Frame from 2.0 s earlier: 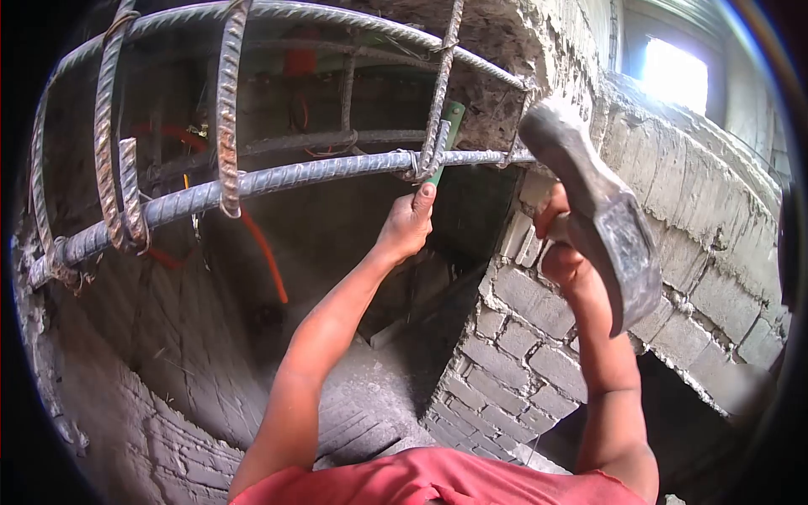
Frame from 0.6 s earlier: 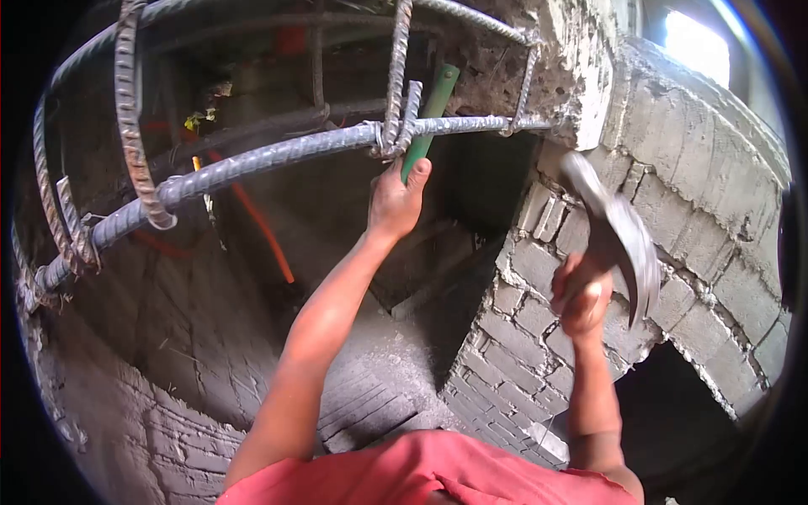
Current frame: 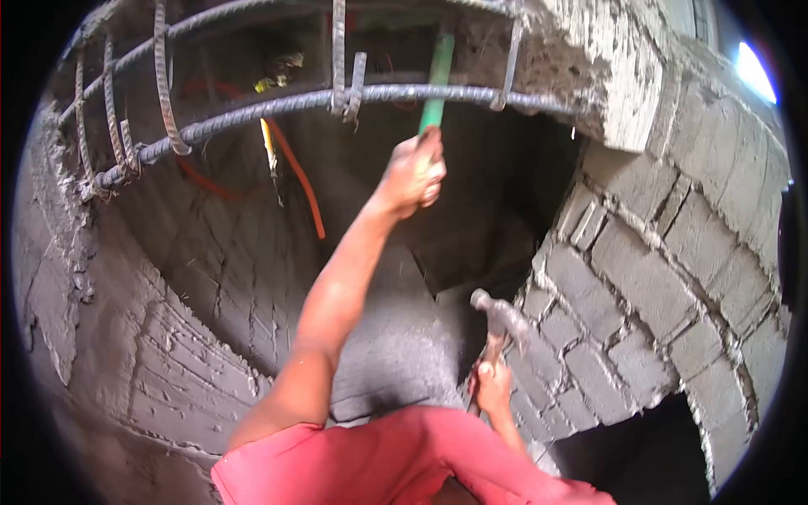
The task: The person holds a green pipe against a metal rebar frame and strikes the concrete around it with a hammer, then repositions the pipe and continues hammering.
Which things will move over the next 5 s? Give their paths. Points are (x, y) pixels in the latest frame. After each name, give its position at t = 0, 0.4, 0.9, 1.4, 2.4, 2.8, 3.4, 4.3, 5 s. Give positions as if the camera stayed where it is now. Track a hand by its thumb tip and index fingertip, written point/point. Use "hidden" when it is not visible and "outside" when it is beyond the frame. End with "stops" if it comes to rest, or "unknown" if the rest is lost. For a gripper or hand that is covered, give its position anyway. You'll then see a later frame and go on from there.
green pipe: (433, 111) (467, 127) (444, 147) (436, 124) (418, 77) (428, 78) (425, 83) stops
claw hammer with wooden handle: (492, 350) (501, 358) (506, 380) (476, 350) (597, 143) (572, 94) (545, 102) (594, 125) (533, 103)
left hand: (431, 125)/(436, 155) (489, 143)/(492, 159) (440, 174)/(439, 181) (406, 147)/(429, 169) (380, 106)/(395, 114) (398, 108)/(398, 115) (393, 106)/(396, 117) (388, 105)/(392, 100) (384, 112)/(392, 112)
right hand: (482, 360)/(477, 374) (492, 371)/(486, 382) (494, 394)/(488, 401) (464, 369)/(470, 368) (549, 188)/(577, 149) (523, 145)/(559, 105) (527, 138)/(553, 117) (535, 156)/(545, 166) (513, 134)/(533, 124)

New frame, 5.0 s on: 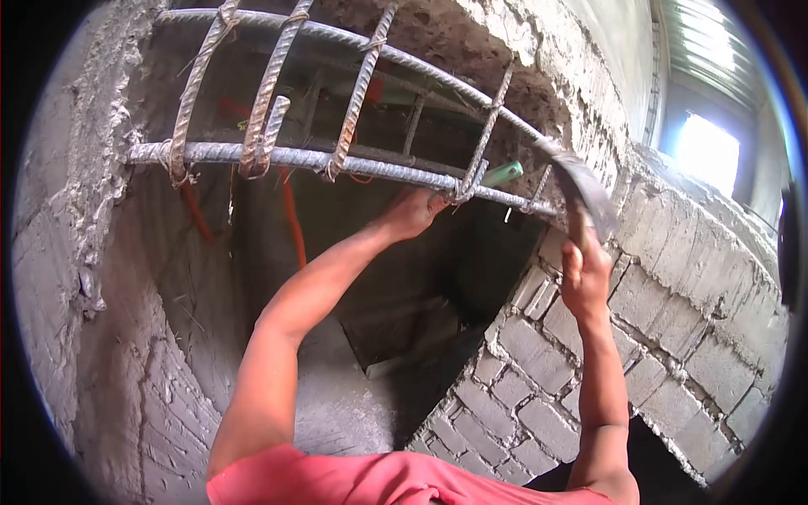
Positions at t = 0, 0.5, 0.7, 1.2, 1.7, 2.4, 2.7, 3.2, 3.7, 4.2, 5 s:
claw hammer with wooden handle: (578, 221) (629, 215) (578, 216) (663, 301) (565, 213) (666, 270) (579, 207) (644, 206) (680, 221) (686, 246) (578, 228)
left hand: (448, 199)/(444, 198) (454, 196)/(450, 193) (451, 194)/(448, 190) (425, 213)/(433, 202) (455, 191)/(444, 199) (433, 201)/(451, 187) (441, 196)/(451, 185) (432, 197)/(453, 180) (431, 195)/(444, 177) (443, 190)/(446, 184) (432, 194)/(446, 181)
right hand: (569, 237)/(571, 231) (600, 240)/(593, 237) (567, 230)/(566, 230) (623, 293)/(621, 269) (563, 235)/(564, 229) (621, 240)/(606, 236) (570, 229)/(572, 231) (625, 233)/(608, 221) (654, 234)/(633, 220) (704, 241)/(675, 232) (569, 244)/(570, 245)

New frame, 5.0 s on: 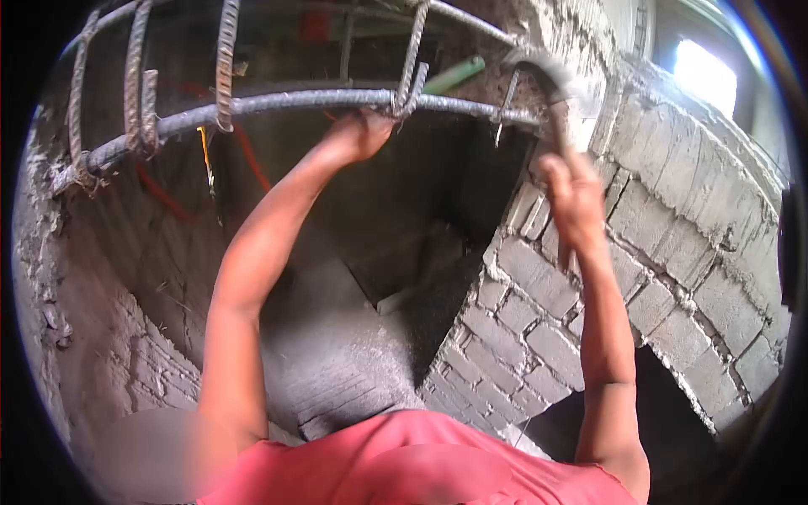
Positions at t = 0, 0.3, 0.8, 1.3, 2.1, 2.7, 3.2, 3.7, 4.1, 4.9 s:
green pipe: (433, 86) (429, 86) (434, 88) (434, 84) (436, 86) (436, 87) (437, 90) (444, 126) stops
claw hammer with wooden handle: (561, 136) (695, 157) (719, 170) (730, 184) (523, 123) (510, 146) (704, 318) (554, 313) (599, 221) (560, 141)
left hand: (387, 117)/(402, 101) (399, 113)/(401, 87) (396, 109)/(402, 87) (399, 104)/(397, 93) (401, 110)/(396, 100) (400, 105)/(397, 94) (402, 113)/(395, 113) (445, 152)/(430, 164) (447, 151)/(446, 171) (444, 152)/(437, 171)
right hand: (551, 156)/(554, 158) (751, 194)/(723, 171) (758, 197)/(721, 171) (683, 148)/(665, 154) (541, 151)/(541, 147) (499, 159)/(509, 161) (713, 294)/(703, 272) (538, 312)/(532, 308) (588, 221)/(565, 199) (547, 161)/(524, 165)

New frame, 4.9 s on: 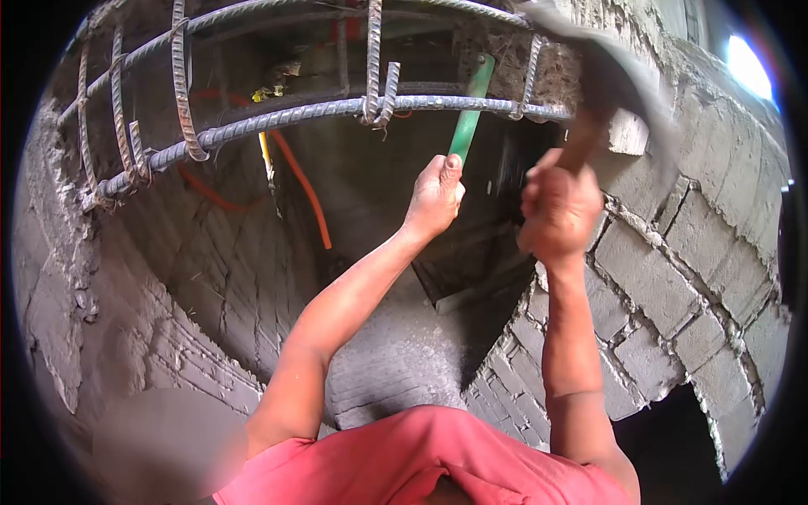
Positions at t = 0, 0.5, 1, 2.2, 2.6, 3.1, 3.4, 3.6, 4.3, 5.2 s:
green pipe: (466, 126) (463, 124) (452, 125) (430, 129) (435, 113) (442, 112) (440, 110) (443, 111) (441, 108) (437, 117)
claw hammer with wooden handle: (581, 139) (621, 168) (512, 125) (547, 309) (628, 339) (587, 185) (587, 168) (537, 133) (564, 113) (513, 105)
left hand: (455, 156)/(457, 177) (463, 148)/(459, 168) (450, 146)/(445, 164) (412, 156)/(424, 175) (420, 129)/(428, 145) (427, 132)/(431, 149) (425, 131)/(426, 149) stops
right hand: (558, 167)/(540, 171) (593, 166)/(562, 169) (518, 135)/(514, 162) (541, 329)/(523, 313) (583, 356)/(587, 278) (553, 231)/(552, 188) (551, 213)/(548, 169) (519, 153)/(533, 152) (547, 159)/(542, 137) (520, 126)/(542, 130)

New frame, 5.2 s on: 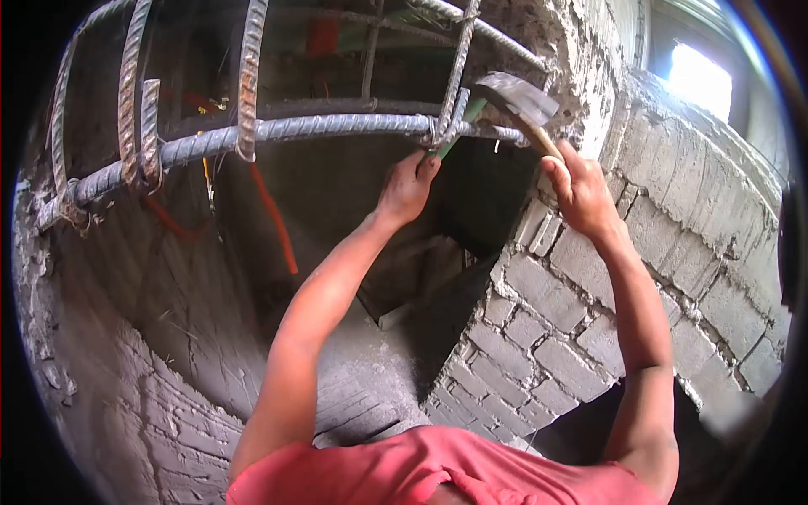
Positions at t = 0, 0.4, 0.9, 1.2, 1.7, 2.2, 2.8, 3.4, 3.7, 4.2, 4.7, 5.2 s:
green pipe: (448, 139) (449, 137) (449, 133) (451, 126) (451, 124) (447, 130) (448, 135) (450, 145) (450, 145) (424, 148) (452, 147) (443, 137)
claw hammer with wooden handle: (540, 139) (543, 140) (548, 142) (697, 230) (701, 231) (712, 246) (679, 237) (553, 150) (674, 200) (632, 272) (578, 350) (569, 318)
left hand: (439, 153)/(426, 168) (438, 154)/(424, 170) (437, 151)/(424, 162) (435, 148)/(425, 157) (434, 147)/(425, 146) (435, 148)/(424, 155) (443, 158)/(428, 164) (447, 162)/(433, 169) (450, 163)/(436, 165) (442, 183)/(417, 212) (448, 164)/(455, 182) (435, 148)/(429, 169)
right hand: (551, 158)/(557, 161) (554, 160)/(561, 168) (552, 158)/(564, 166) (632, 219)/(604, 176) (629, 205)/(604, 172) (646, 216)/(614, 183) (622, 204)/(599, 172) (560, 177)/(576, 172) (648, 224)/(612, 175) (608, 289)/(588, 288) (577, 372)/(552, 356) (572, 334)/(541, 328)

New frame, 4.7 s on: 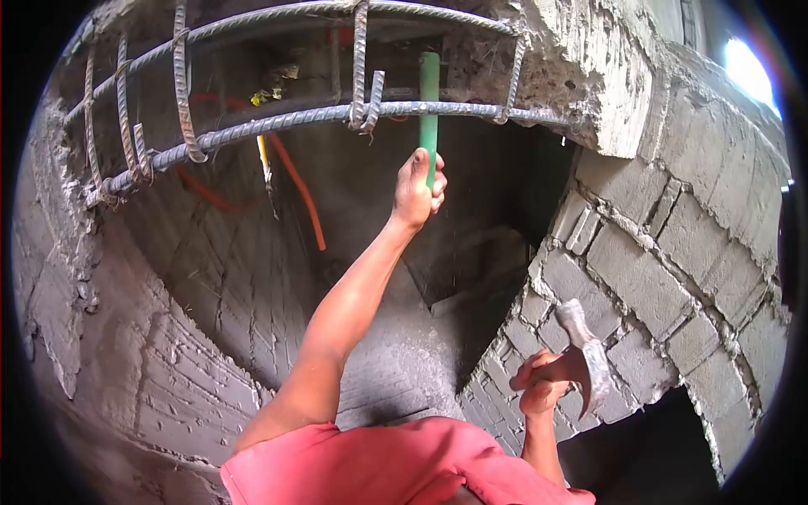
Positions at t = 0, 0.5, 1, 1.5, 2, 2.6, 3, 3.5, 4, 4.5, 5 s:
green pipe: (428, 129) (419, 119) (406, 108) (413, 109) (416, 104) (426, 97) (427, 97) (432, 104) (403, 133) (420, 112) (424, 117)
claw hammer with wooden handle: (562, 367) (557, 326) (560, 295) (587, 250) (592, 188) (546, 160) (592, 259) (591, 256) (523, 340) (539, 279) (491, 145)
left hand: (418, 147)/(439, 165) (405, 131)/(410, 153) (387, 112)/(388, 143) (391, 126)/(375, 144) (384, 126)/(379, 133) (380, 131)/(376, 121) (373, 123)/(378, 121) (403, 139)/(396, 134) (390, 151)/(417, 171) (404, 126)/(399, 145) (417, 135)/(405, 145)
right hand: (548, 393)/(534, 367) (551, 346)/(529, 333) (554, 321)/(523, 306) (546, 265)/(520, 238) (545, 208)/(514, 190) (492, 179)/(504, 186) (586, 315)/(558, 206) (543, 268)/(537, 220) (493, 359)/(486, 330) (517, 307)/(500, 272) (480, 157)/(480, 175)

